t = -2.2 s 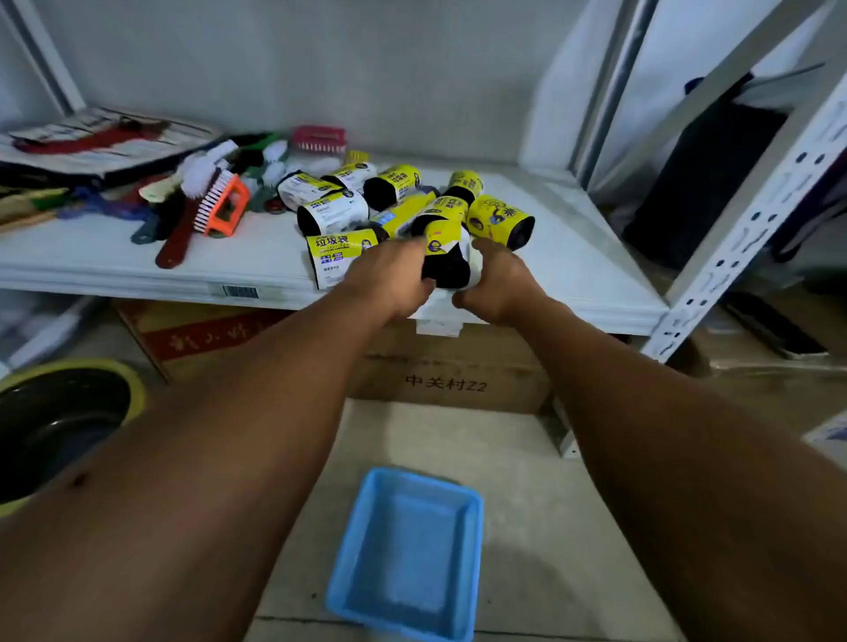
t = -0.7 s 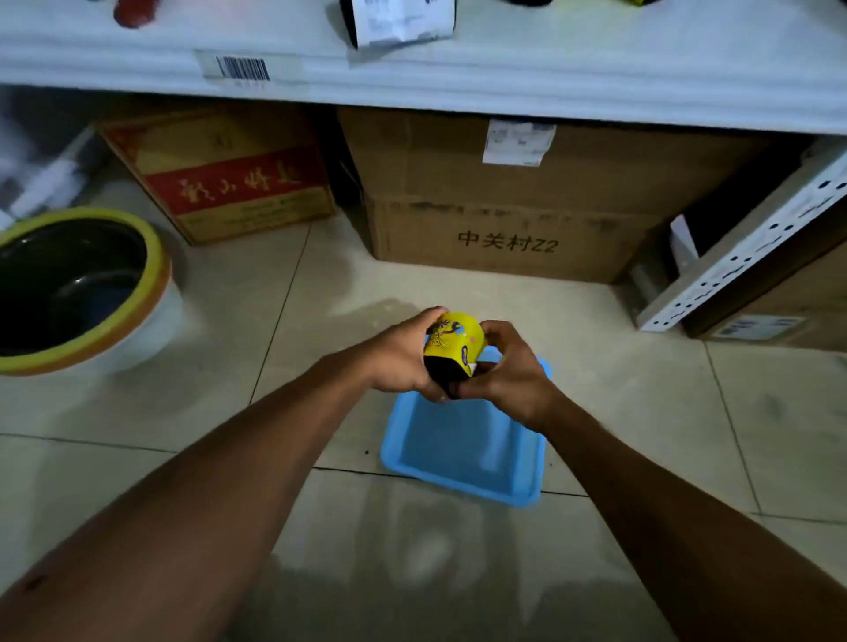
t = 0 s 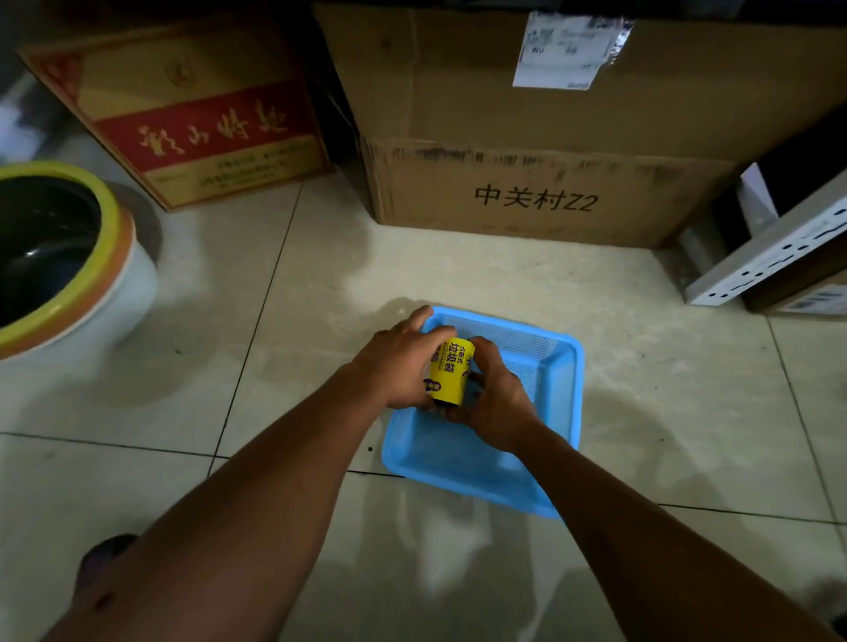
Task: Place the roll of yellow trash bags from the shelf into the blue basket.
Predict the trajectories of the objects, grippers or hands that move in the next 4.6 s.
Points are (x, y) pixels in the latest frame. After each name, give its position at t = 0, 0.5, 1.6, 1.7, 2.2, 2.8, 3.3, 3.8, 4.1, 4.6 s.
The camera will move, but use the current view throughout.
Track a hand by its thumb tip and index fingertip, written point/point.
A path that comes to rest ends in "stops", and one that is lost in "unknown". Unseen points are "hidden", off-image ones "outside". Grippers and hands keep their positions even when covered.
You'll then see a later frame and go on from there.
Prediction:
yellow and white trash bag roll: (449, 371) (447, 368) (439, 353) stops
yellow and white trash bag roll: outside outside outside outside outside outside outside (509, 226) (491, 333) (477, 365)
left hand: (434, 407)/(452, 326) (435, 402)/(445, 319) (472, 319)/(453, 253) (490, 266)/(474, 201) outside outside outside (547, 260)/(528, 216) (478, 387)/(485, 288) (430, 400)/(444, 304)
right hand: (428, 416)/(457, 342) (441, 410)/(466, 350) (469, 331)/(492, 300) (482, 280)/(504, 250) outside outside outside (498, 291)/(521, 173) (509, 383)/(495, 302) (486, 399)/(481, 322)

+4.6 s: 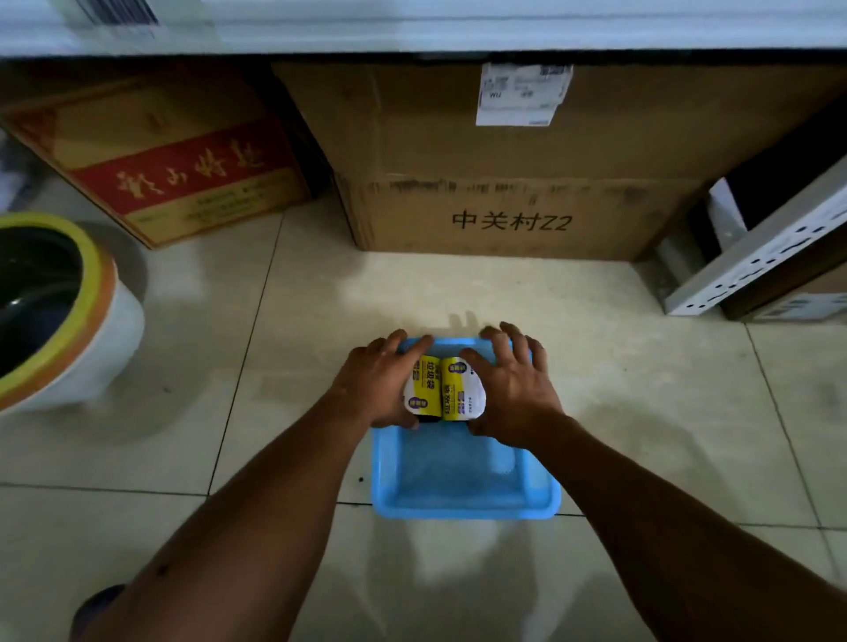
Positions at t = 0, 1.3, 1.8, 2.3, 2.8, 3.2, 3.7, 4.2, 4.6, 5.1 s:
yellow and white trash bag roll: (462, 389) (482, 371) (482, 371) (482, 371) (482, 371) (482, 371) (482, 371) (479, 378) (476, 384) (473, 375)
yellow and white trash bag roll: outside outside outside outside outside outside (583, 227) (521, 373) (514, 381) (501, 373)
left hand: (416, 430)/(426, 332) outside outside outside outside outside (585, 320)/(574, 149) (502, 424)/(489, 359) (473, 416)/(464, 358) (472, 404)/(465, 342)
right hand: (471, 426)/(462, 349) (712, 79)/(739, 40) outside outside outside outside (589, 311)/(583, 142) (531, 426)/(531, 349) (522, 422)/(513, 344) (507, 405)/(511, 335)

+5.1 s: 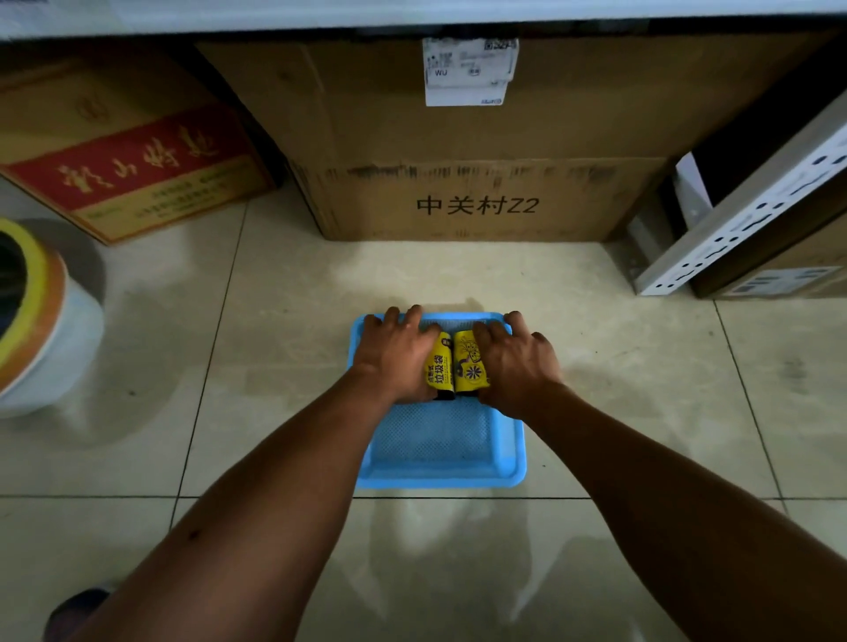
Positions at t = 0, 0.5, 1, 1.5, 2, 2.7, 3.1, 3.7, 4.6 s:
yellow and white trash bag roll: outside outside outside outside outside outside (394, 359) (387, 436) (382, 435)
left hand: (441, 393)/(433, 331) (448, 396)/(446, 319) (469, 252)/(472, 183) outside outside (431, 87)/outside (372, 439)/(380, 339) (378, 479)/(375, 395) (384, 474)/(375, 405)
right hand: (476, 393)/(478, 322) (480, 404)/(477, 337) (472, 259)/(472, 192) outside outside (448, 55)/outside (398, 437)/(395, 306) (394, 491)/(395, 394) (375, 472)/(395, 417)

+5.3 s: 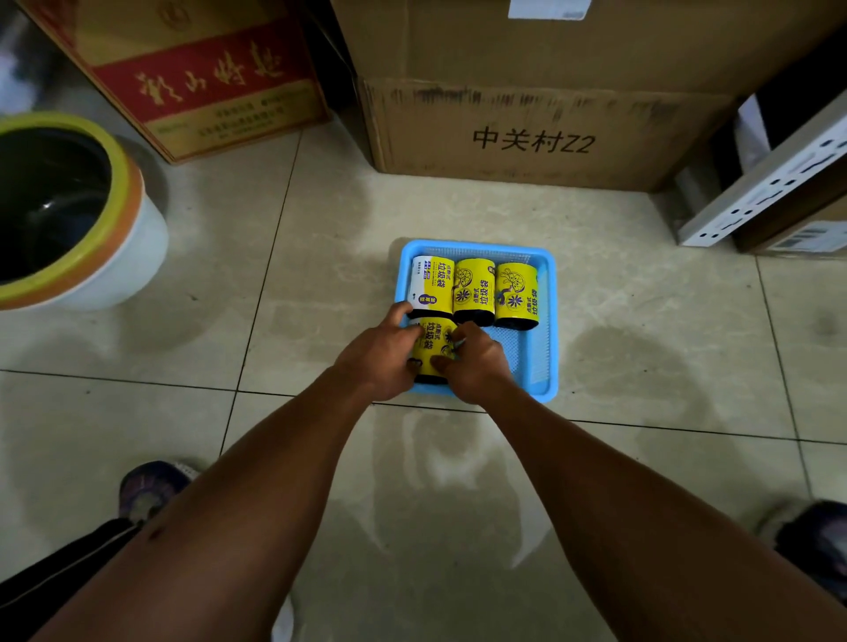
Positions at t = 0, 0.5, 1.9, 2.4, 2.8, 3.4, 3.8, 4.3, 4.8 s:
yellow and white trash bag roll: outside outside outside outside outside outside outside (501, 267) (476, 352)
left hand: (412, 371)/(421, 337) (448, 319)/(445, 285) outside outside outside outside outside (489, 328)/(489, 235) (452, 392)/(467, 320)
right hand: (436, 357)/(454, 337) (458, 327)/(462, 317) outside outside outside outside outside (498, 330)/(504, 234) (481, 398)/(475, 322)

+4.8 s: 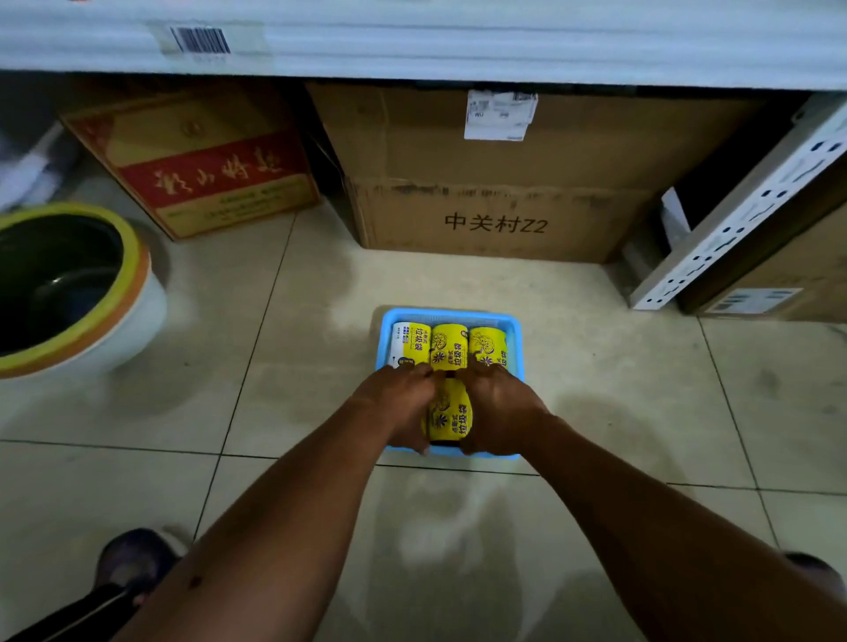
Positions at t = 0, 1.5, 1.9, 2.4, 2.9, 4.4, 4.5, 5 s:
yellow and white trash bag roll: outside outside outside outside outside (528, 285) (519, 344) (491, 412)
left hand: (428, 450)/(441, 381) (438, 417)/(426, 372) (473, 308)/(464, 233) outside outside (510, 354)/(529, 240) (506, 403)/(514, 298) (467, 449)/(476, 382)
right hand: (456, 455)/(449, 382) (451, 444)/(447, 382) (458, 328)/(460, 261) outside outside (527, 345)/(521, 220) (516, 400)/(515, 296) (498, 449)/(495, 385)

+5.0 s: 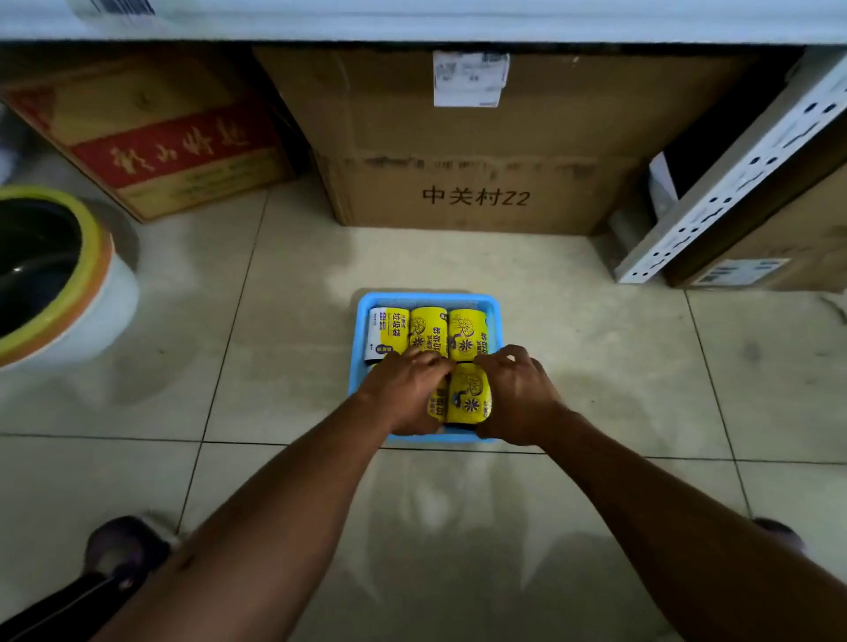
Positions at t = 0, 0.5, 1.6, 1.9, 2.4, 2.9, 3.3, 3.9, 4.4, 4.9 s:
yellow and white trash bag roll: outside outside outside outside outside outside outside (405, 40) (394, 324) (389, 327)
left hand: (444, 432)/(454, 364) (434, 418)/(445, 385) (444, 273)/(460, 245) outside outside outside outside (382, 135)/outside (384, 359)/(384, 296) (371, 361)/(379, 300)
right hand: (476, 431)/(473, 367) (467, 434)/(461, 375) (436, 306)/(443, 291) outside outside outside outside (424, 116)/outside (393, 359)/(396, 295) (383, 361)/(393, 293)

